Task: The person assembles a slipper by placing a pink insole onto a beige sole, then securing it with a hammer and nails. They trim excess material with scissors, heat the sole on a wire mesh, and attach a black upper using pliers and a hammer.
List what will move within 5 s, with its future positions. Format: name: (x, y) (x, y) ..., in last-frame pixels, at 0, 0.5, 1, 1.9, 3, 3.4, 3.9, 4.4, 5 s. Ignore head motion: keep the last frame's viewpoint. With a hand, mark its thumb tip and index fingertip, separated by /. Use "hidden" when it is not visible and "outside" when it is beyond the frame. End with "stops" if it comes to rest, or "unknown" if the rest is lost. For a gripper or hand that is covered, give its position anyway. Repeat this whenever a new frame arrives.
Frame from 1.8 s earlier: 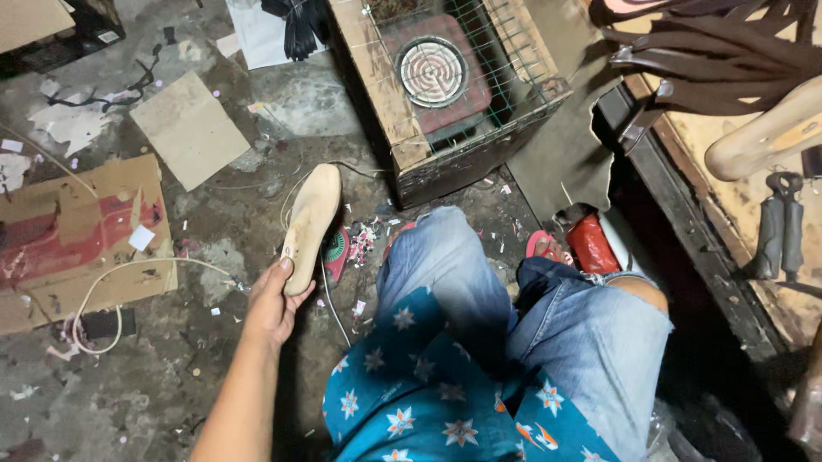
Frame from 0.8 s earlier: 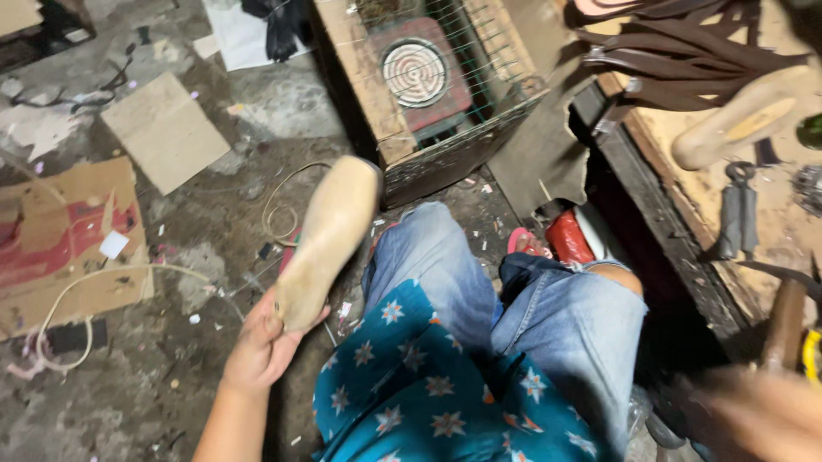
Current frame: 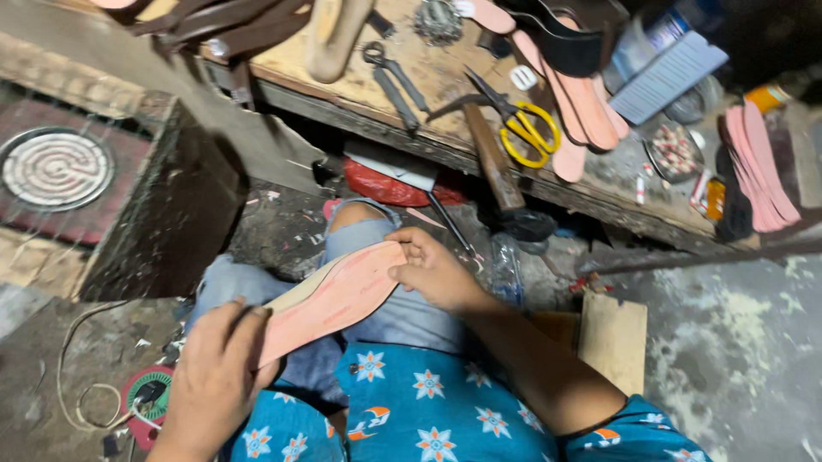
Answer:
beige shoe last: (302, 293) (294, 297) (296, 315) (308, 293) (314, 279) (311, 289) (304, 293) (310, 288) (323, 280)
black shoe upper: (559, 32) (559, 32) (559, 32) outside (379, 87) outside outside outside outside
left hand: (274, 359)/(257, 312) (274, 356)/(259, 308) (216, 324)/(243, 324) (192, 295)/(185, 295) (253, 313)/(267, 275) (220, 310)/(198, 280) (271, 308)/(252, 282) (282, 304)/(260, 282) (293, 298)/(269, 277)
right hand: (391, 272)/(384, 242) (583, 312)/(587, 306) (592, 103)/(601, 88) (562, 69)/(562, 63) (468, 147)/(468, 135) (603, 11)/outside (607, 332)/(605, 321) (611, 393)/(630, 386) (632, 356)/(635, 342)

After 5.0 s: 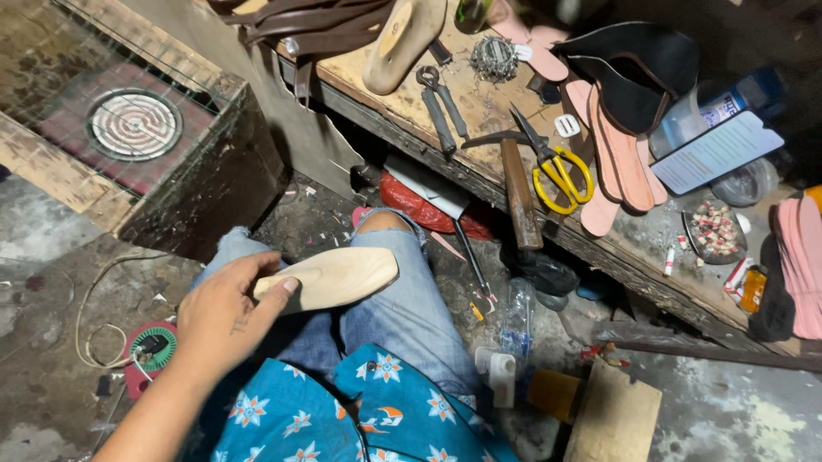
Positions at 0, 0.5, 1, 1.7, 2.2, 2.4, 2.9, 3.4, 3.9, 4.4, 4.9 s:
black shoe upper with brown trim: hidden (521, 279) (209, 211) (177, 207) (12, 251) (28, 205) (87, 116) (100, 123) (65, 116) (70, 99) (62, 128)
left hand: (290, 286)/(274, 262) (256, 242)/(270, 221) (91, 227)/(92, 197) (44, 253)/(57, 233) (4, 276)/(22, 268) (27, 212)/(47, 214) (61, 156)/(66, 151) (67, 161)/(79, 158) (55, 156)/(45, 150) (62, 145)/(49, 139) (57, 178)/(44, 179)
right hand: (633, 444)/(640, 430) (602, 312)/(589, 279) (351, 180)/(326, 180) (341, 176)/(332, 169) (340, 216)/(345, 206) (340, 216)/(344, 208) (343, 219)/(345, 210) (338, 222)/(342, 213) (339, 222)/(343, 213) (336, 222)/(342, 211) (315, 202)/(316, 195)

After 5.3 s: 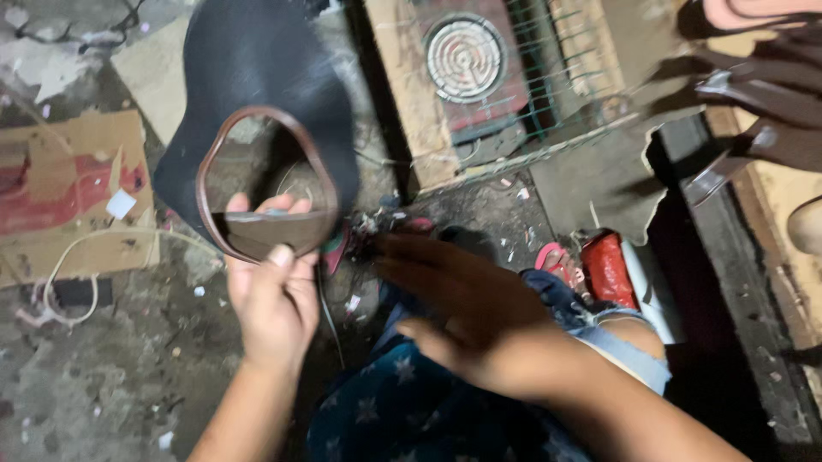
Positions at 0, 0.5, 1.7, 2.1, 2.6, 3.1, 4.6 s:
beige shoe last: (546, 367) (546, 367) (546, 367) (546, 367) (546, 367) (546, 367) (526, 358)
black shoe upper with brown trim: (259, 122) (620, 166) hidden hidden (595, 271) (595, 380) (581, 387)
pink and green extension cord reel: (337, 248) (337, 248) (296, 334) (293, 359) (297, 365) (297, 365) hidden
left hand: (285, 252)/(246, 196) (265, 214)/(269, 207) (298, 346)/(296, 337) (277, 395)/(272, 389) (383, 363)/(375, 310) (486, 436)/(492, 339) (464, 329)/(465, 327)
right hand: (416, 329)/(394, 277) (605, 278)/(619, 269) unknown

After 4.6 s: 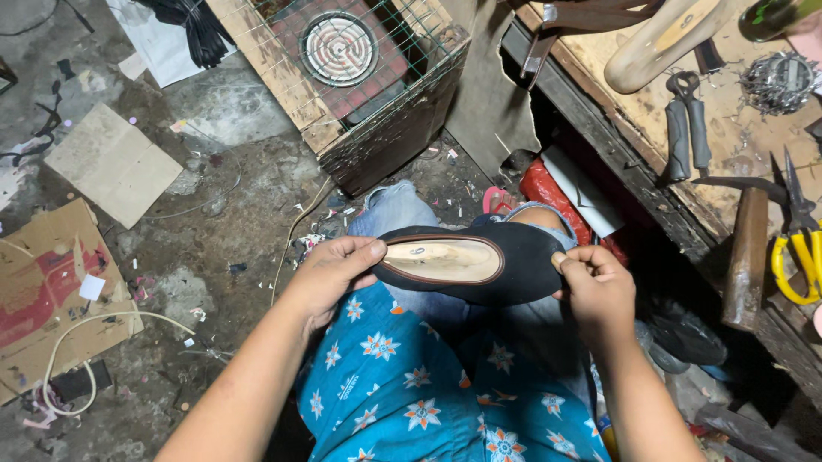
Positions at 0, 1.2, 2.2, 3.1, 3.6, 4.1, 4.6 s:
beige shoe last: (447, 259) (485, 261) (483, 263) (495, 286) (423, 321) (409, 329) (476, 210)
black shoe upper with brown trim: (495, 263) (517, 265) (519, 262) (535, 250) (445, 255) (432, 257) (421, 187)
left hand: (376, 245)/(386, 250) (413, 243)/(417, 226) (407, 254)/(400, 228) (415, 293)/(435, 257) (475, 234)/(464, 203) (461, 227)/(441, 204) (462, 259)/(452, 226)
right hand: (560, 256)/(561, 259) (595, 268)/(596, 270) (597, 264)/(599, 267) (626, 225)/(626, 224) (483, 200)/(485, 180) (495, 182)/(497, 161) (463, 240)/(471, 223)

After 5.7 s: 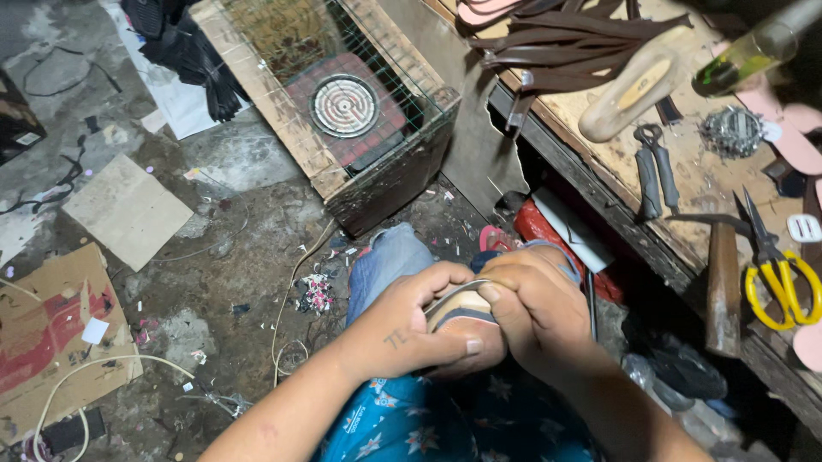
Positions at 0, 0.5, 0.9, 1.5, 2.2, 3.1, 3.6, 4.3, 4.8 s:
beige shoe last: (459, 304) (362, 161) (330, 155) (413, 230) (420, 265) (393, 226) (385, 242) (367, 244) (373, 239)
pink insole: (462, 336) (383, 236) (364, 228) (419, 245) hidden (395, 234) (390, 249) (368, 251) (375, 254)
black shoe upper with brown trim: (460, 290) (413, 215) (392, 208) (422, 216) (477, 289) (407, 194) (379, 186) (366, 192) (345, 231)
grey-handled pliers: (655, 171) (646, 151) (665, 150) (589, 259) (557, 362) (427, 220) (403, 208) (373, 230) (368, 277)
left hand: (478, 344)/(484, 294) (373, 195)/(378, 165) (347, 187)/(341, 149) (425, 254)/(416, 204) (494, 342)/(524, 300) (401, 233)/(390, 171) (360, 193)/(366, 169) (338, 199)/(351, 179) (337, 232)/(335, 217)
right hand: (487, 284)/(485, 279) (622, 173)/(657, 149) (666, 157)/(672, 156) (591, 281)/(578, 245) (566, 408)/(534, 364) (425, 244)/(446, 221) (422, 243)/(441, 218) (397, 272)/(413, 247) (399, 312)/(403, 282)

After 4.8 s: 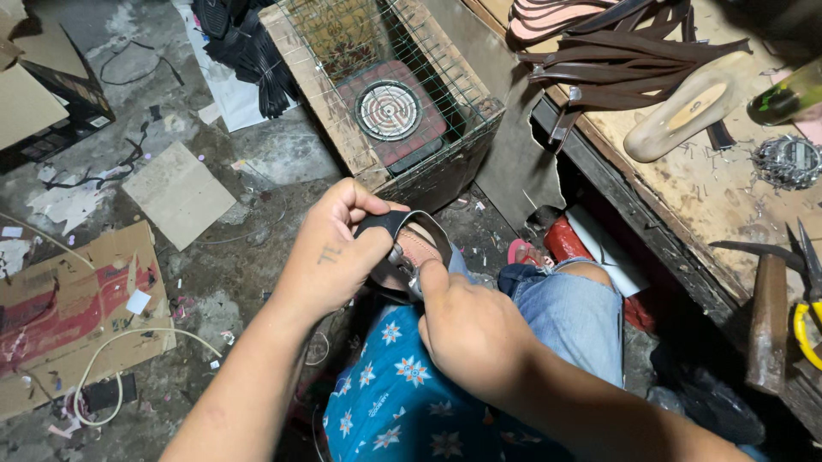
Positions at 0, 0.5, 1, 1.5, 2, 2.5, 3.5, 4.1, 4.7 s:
beige shoe last: (417, 237) (418, 242) (456, 256) (511, 235) (477, 300) (474, 306) (464, 315) (488, 238) (504, 304)
pink insole: (417, 252) (418, 257) (458, 263) (511, 277) (502, 321) (503, 320) (501, 323) (481, 295) hidden
black shoe upper with brown trim: (392, 227) (400, 210) (449, 225) (555, 208) (541, 343) (544, 341) (539, 346) (538, 285) (483, 247)
grey-handled pliers: (411, 272) (543, 368) hidden hidden hidden hidden hidden hidden hidden
wooden-handled hammer: (768, 316) (768, 316) (778, 297) outside (705, 358) (662, 340) (735, 315) (793, 285) (793, 285)
left hand: (385, 228)/(384, 214) (384, 220)/(384, 199) (441, 238)/(432, 206) (513, 272)/(521, 237) (532, 305)/(535, 305) (534, 308)/(542, 306) (534, 311)/(533, 299) (501, 274)/(512, 237) (481, 260)/(487, 243)
right hand: (433, 311)/(440, 282) (555, 397)/(551, 354) (726, 343)/(789, 320) (797, 318)/(799, 317) (628, 372)/(647, 370) (618, 367)/(637, 370) (696, 340)/(728, 332) (696, 290)/(720, 274) (508, 356)/(529, 349)

